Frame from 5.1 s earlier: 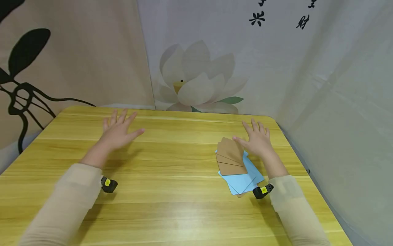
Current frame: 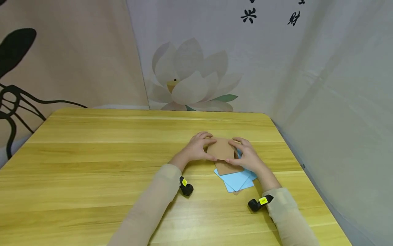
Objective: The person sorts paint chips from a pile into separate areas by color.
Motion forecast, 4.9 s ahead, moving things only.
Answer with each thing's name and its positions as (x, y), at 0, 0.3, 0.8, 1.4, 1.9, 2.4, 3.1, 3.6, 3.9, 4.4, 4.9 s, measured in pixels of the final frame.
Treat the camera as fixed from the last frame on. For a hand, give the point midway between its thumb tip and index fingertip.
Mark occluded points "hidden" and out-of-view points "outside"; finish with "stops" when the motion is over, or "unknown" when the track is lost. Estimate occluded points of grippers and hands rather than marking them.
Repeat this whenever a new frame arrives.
brown paint chip: (221, 149) (212, 148) (192, 146) (174, 146) (167, 148) stops
left hand: (214, 149) (204, 148) (186, 147) (167, 147) (160, 149) (160, 150) (161, 145) (178, 149) (191, 150) (206, 150) (214, 150)
right hand: (224, 150) (214, 149) (195, 147) (177, 147) (171, 148) (171, 149) (175, 149) (194, 151) (206, 152) (222, 152) (226, 153)

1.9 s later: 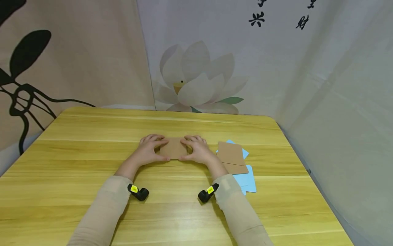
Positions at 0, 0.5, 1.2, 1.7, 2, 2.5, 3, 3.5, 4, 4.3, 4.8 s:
brown paint chip: (231, 153) (231, 153) (231, 153) (231, 153) (231, 153) (231, 153) (231, 154) (231, 153) (230, 154) (230, 153) (223, 151)
left hand: (166, 149) (166, 150) (167, 146) (184, 150) (196, 151) (211, 152) (219, 152) (221, 153) (221, 153) (220, 152) (213, 151)
right hand: (176, 149) (176, 150) (180, 149) (199, 153) (212, 153) (227, 154) (230, 155) (232, 155) (231, 155) (231, 154) (224, 153)

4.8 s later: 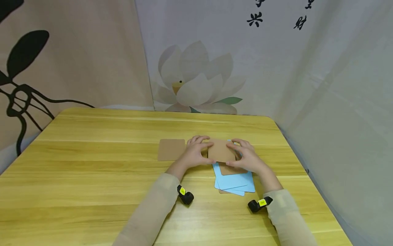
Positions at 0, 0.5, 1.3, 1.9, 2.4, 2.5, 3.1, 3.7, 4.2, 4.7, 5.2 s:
brown paint chip: (222, 151) (205, 149) (179, 148) (172, 148) stops
left hand: (211, 152) (194, 150) (168, 149) (162, 149) (161, 150) (161, 150) (161, 150) (180, 156) (198, 161) (213, 161) (220, 163)
right hand: (222, 153) (206, 151) (180, 149) (174, 149) (173, 150) (173, 150) (175, 152) (193, 159) (215, 162) (228, 162) (231, 163)

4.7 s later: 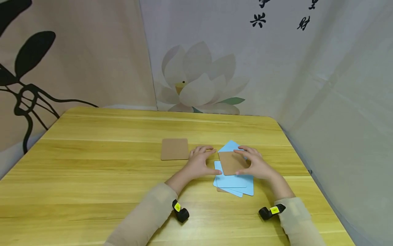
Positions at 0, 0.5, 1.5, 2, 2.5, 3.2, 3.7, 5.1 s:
brown paint chip: (233, 163) (234, 163) (234, 162) (224, 157) (204, 154) (181, 150) (175, 148) (175, 149)
left hand: (216, 161) (223, 163) (222, 163) (211, 159) (191, 156) (168, 151) (162, 150) (162, 149)
right hand: (231, 162) (234, 163) (233, 162) (223, 158) (203, 155) (181, 151) (175, 148) (175, 148)

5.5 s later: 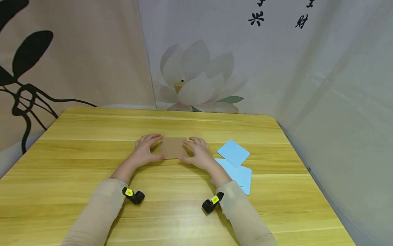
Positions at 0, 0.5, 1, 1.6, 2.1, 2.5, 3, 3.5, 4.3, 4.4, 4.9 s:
left hand: (161, 146) (172, 147) (189, 150) (213, 156) (222, 157) (226, 156) stops
right hand: (178, 149) (195, 152) (214, 153) (232, 154) (234, 151) (233, 149) (232, 150) (233, 153) stops

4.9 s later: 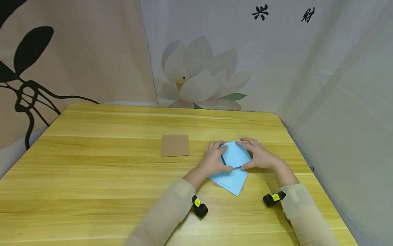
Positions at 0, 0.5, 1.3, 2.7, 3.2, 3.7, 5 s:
light blue paint chip: (235, 155) (227, 155) (203, 163) (173, 174) stops
left hand: (227, 156) (217, 157) (191, 164) (162, 175) (164, 172) (180, 170) (212, 168)
right hand: (234, 155) (226, 155) (203, 163) (176, 175) (179, 173) (202, 173) (224, 174)

